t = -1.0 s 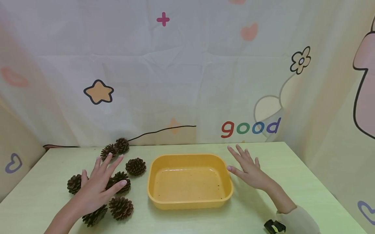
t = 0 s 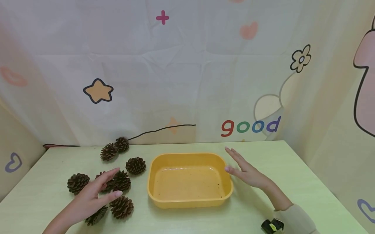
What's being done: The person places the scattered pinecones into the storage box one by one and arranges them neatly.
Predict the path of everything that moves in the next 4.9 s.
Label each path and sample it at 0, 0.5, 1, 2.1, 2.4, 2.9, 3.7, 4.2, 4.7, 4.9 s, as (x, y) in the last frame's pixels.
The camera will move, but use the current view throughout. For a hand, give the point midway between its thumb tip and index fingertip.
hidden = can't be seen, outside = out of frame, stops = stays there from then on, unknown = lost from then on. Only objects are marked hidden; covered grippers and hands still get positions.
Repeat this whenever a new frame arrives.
reddish-brown pinecone: (121, 207) (121, 207) (121, 207) (123, 206) (125, 202) (133, 194) (157, 182) (174, 179) (187, 179) (195, 182)
left hand: (128, 174) (130, 184) (130, 193) (131, 197) (133, 192) (139, 184) (161, 173) (177, 172) (191, 172) (197, 174)
right hand: (225, 155) (224, 157) (222, 160) (220, 163) stops

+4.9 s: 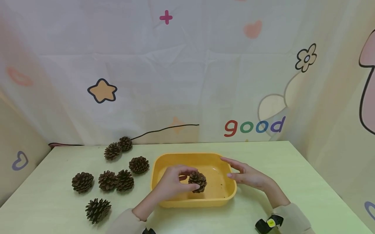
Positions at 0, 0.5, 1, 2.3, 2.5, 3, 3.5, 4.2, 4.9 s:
reddish-brown pinecone: (197, 182) (209, 186) (217, 188) (220, 191) stops
left hand: (200, 174) (212, 178) (220, 181) (222, 186) (222, 186) (221, 185) (218, 186) (216, 186) (208, 182)

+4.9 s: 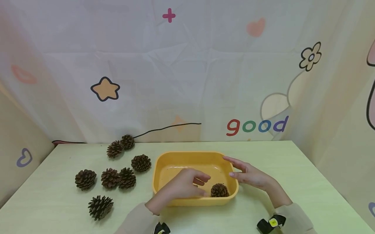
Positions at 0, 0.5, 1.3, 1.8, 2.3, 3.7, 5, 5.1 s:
dark spiky pinecone: (101, 207) (101, 207) (101, 207) (101, 207) (101, 207) (102, 207) (119, 198) (121, 197)
left hand: (209, 181) (189, 177) (151, 179) (125, 184) (109, 191) (109, 198) (124, 189) (126, 188)

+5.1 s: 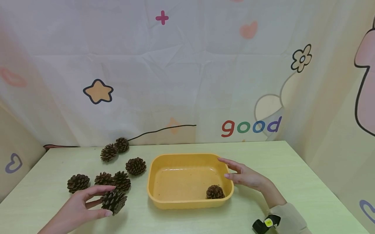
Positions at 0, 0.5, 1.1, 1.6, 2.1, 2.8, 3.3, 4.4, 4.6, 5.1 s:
dark spiky pinecone: (114, 201) (127, 194) (141, 186) (159, 180) (172, 180) (182, 181) (190, 187) (198, 191) stops
left hand: (121, 192) (133, 186) (148, 179) (165, 173) (178, 174) (189, 176) (197, 182) (203, 186) stops

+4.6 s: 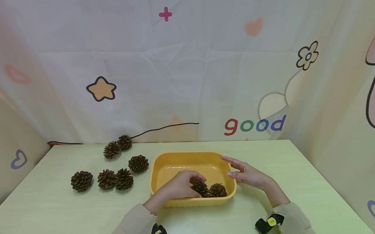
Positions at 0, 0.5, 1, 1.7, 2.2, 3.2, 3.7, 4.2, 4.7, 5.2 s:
left hand: (205, 184) (207, 185) (207, 183) (192, 174) (180, 172) (154, 167) (142, 166) (134, 164) (131, 164) (131, 166)

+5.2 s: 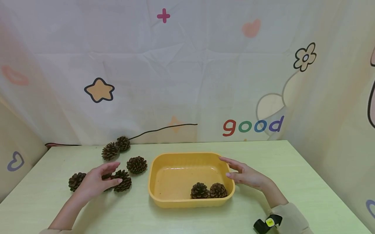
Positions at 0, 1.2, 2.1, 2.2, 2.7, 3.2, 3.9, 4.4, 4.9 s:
round dark brown pinecone: (122, 181) (123, 181) (123, 178) (123, 178) (128, 174) (133, 173) (148, 172) (159, 172) (167, 175)
left hand: (129, 167) (132, 170) (131, 167) (131, 167) (134, 163) (139, 162) (154, 162) (165, 163) (173, 166)

